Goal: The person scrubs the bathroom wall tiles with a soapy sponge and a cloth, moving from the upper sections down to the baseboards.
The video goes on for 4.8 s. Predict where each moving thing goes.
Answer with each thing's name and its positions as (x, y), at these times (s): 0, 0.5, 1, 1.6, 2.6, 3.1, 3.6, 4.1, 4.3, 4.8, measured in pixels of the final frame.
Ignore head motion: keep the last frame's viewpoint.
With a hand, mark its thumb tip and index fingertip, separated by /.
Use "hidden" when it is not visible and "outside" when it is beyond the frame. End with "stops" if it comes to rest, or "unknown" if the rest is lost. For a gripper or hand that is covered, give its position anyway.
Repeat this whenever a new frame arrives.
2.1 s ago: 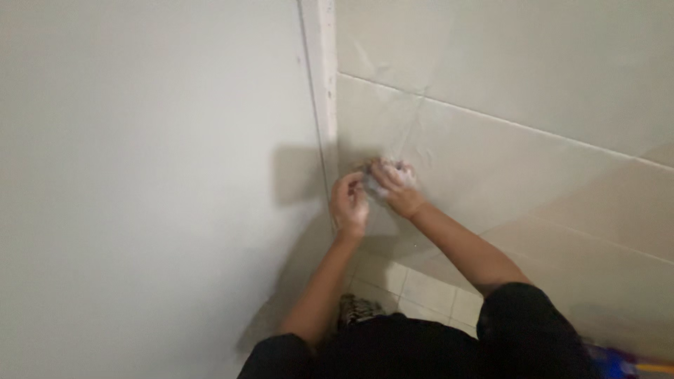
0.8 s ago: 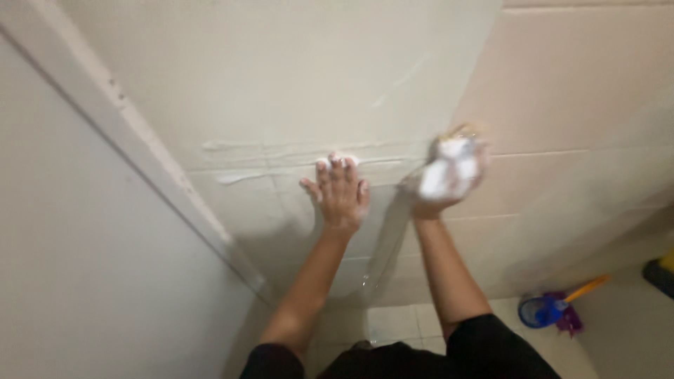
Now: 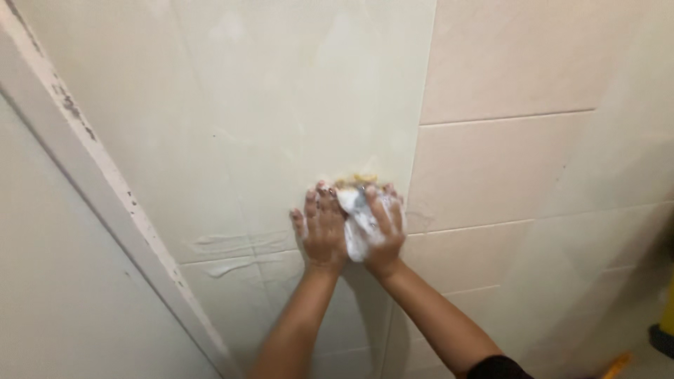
yellow soapy sponge: (358, 184) (353, 143) (387, 161) (278, 194) (275, 144) (243, 222) (232, 131) (211, 240) (238, 224) (54, 149)
grey scrubbing cloth: (361, 200) (357, 162) (402, 171) (292, 203) (357, 149) (306, 217) (305, 140) (270, 229) (300, 214) (136, 130)
left hand: (335, 214)/(330, 190) (333, 202)/(324, 176) (356, 206)/(358, 178) (307, 233)/(292, 211) (319, 168)/(298, 147) (290, 233)/(268, 218) (257, 160)/(258, 135) (255, 254)/(234, 238) (277, 248)/(260, 226) (132, 169)/(97, 146)
right hand: (356, 217)/(357, 206) (354, 179)/(356, 165) (387, 186)/(401, 172) (295, 228)/(305, 215) (336, 173)/(350, 152) (299, 240)/(302, 221) (292, 162)/(303, 136) (270, 253)/(267, 232) (294, 234)/(299, 213) (135, 172)/(122, 139)

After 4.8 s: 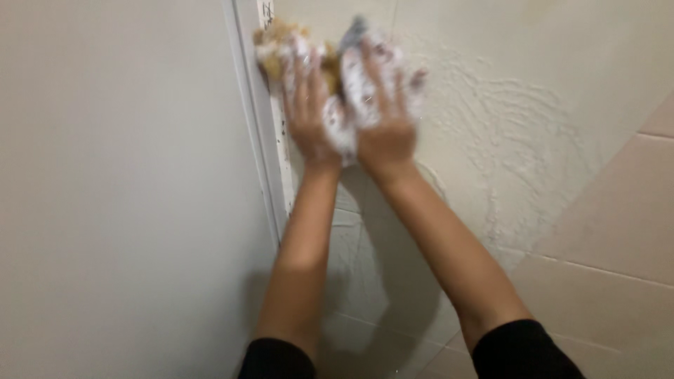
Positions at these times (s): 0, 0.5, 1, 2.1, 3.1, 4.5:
yellow soapy sponge: (290, 55) (288, 188) (294, 90) outside (433, 46) (600, 210)
grey scrubbing cloth: (360, 47) (318, 189) (335, 82) outside (536, 57) outside
left hand: (337, 87)/(319, 59) (330, 207)/(312, 192) (339, 123)/(321, 99) outside (484, 76)/(448, 33) (597, 254)/(611, 226)
right hand: (343, 89)/(347, 53) (324, 214)/(310, 197) (336, 125)/(331, 94) outside (502, 92)/(540, 66) (600, 234)/(660, 239)

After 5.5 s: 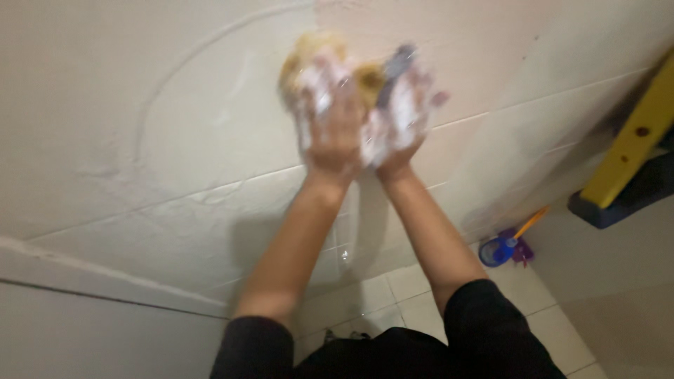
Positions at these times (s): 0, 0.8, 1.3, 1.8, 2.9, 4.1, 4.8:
yellow soapy sponge: (321, 68) (393, 155) (406, 129) (393, 143) (317, 123) (252, 220) (154, 236)
grey scrubbing cloth: (397, 74) (429, 159) (451, 129) (463, 128) (400, 92) (288, 205) (197, 215)
left hand: (370, 110)/(346, 76) (402, 179)/(403, 156) (423, 159)/(423, 135) (405, 167)/(404, 143) (353, 146)/(331, 116) (279, 227)/(274, 214) (204, 226)/(174, 218)
right hand: (378, 105)/(404, 78) (401, 172)/(429, 161) (412, 142)/(445, 128) (441, 143)/(463, 127) (376, 122)/(408, 95) (289, 223)/(283, 208) (208, 232)/(194, 221)

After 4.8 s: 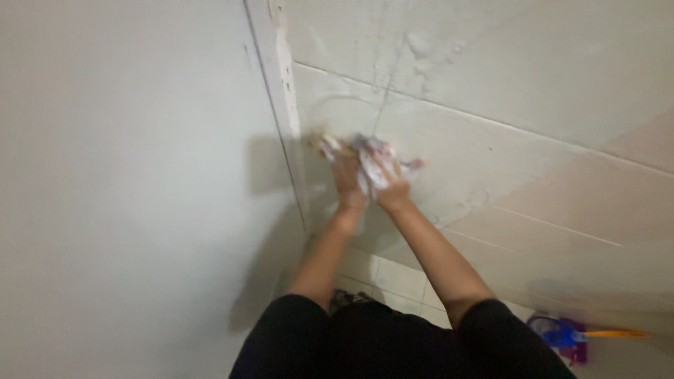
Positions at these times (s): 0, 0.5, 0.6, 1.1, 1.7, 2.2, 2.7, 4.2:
yellow soapy sponge: (330, 146) (317, 101) (318, 103) (329, 193) (336, 190) (358, 190) (385, 198) (477, 217)
grey scrubbing cloth: (369, 148) (372, 94) (361, 97) (362, 194) (359, 173) (397, 184) (416, 201) (514, 224)
left hand: (370, 161)/(354, 141) (363, 117)/(336, 97) (361, 117)/(338, 98) (344, 200)/(339, 191) (340, 197)/(340, 187) (361, 198)/(353, 190) (392, 220)/(396, 210) (469, 241)/(477, 233)
right hand: (367, 169)/(364, 153) (362, 123)/(365, 98) (354, 128)/(356, 105) (371, 214)/(358, 197) (353, 195)/(352, 175) (401, 201)/(396, 182) (414, 219)/(408, 202) (475, 234)/(498, 221)

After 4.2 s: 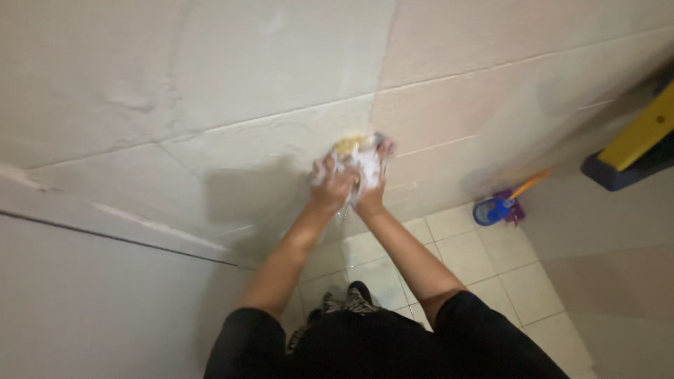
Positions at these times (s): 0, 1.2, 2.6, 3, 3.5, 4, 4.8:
yellow soapy sponge: (350, 149) (385, 115) (449, 91) (303, 120) (359, 52) outside outside
grey scrubbing cloth: (378, 143) (419, 114) (486, 89) (351, 102) (409, 38) outside outside
left hand: (353, 175)/(356, 164) (384, 152)/(390, 139) (433, 134)/(442, 115) (340, 135)/(334, 118) (380, 95)/(380, 71) (446, 0)/outside outside
right hand: (352, 168)/(363, 148) (380, 144)/(389, 126) (439, 120)/(463, 95) (335, 134)/(341, 113) (379, 86)/(399, 51) outside outside

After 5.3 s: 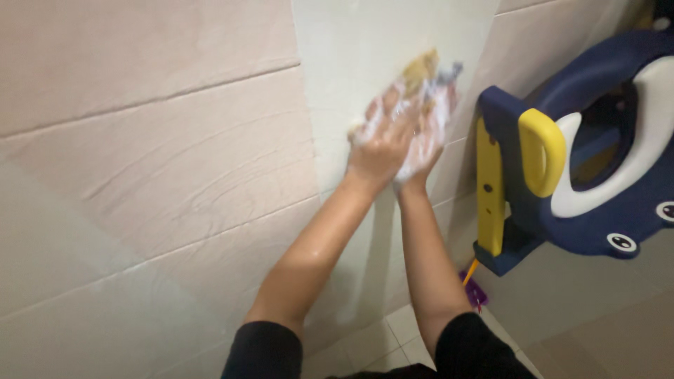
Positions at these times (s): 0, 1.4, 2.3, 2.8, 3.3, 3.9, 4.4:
yellow soapy sponge: (417, 76) (320, 169) (362, 148) (380, 187) (450, 44) (429, 169) (453, 119)
grey scrubbing cloth: (445, 79) (347, 156) (388, 136) (409, 173) (492, 32) (456, 160) (480, 112)
left hand: (410, 126)/(415, 101) (331, 209)/(330, 193) (366, 185)/(363, 170) (388, 209)/(385, 200) (455, 86)/(453, 70) (431, 191)/(430, 181) (456, 154)/(454, 142)
right hand: (407, 120)/(426, 93) (334, 185)/(354, 160) (373, 170)/(379, 148) (402, 195)/(404, 177) (477, 72)/(484, 47) (442, 181)/(450, 163) (466, 142)/(472, 123)

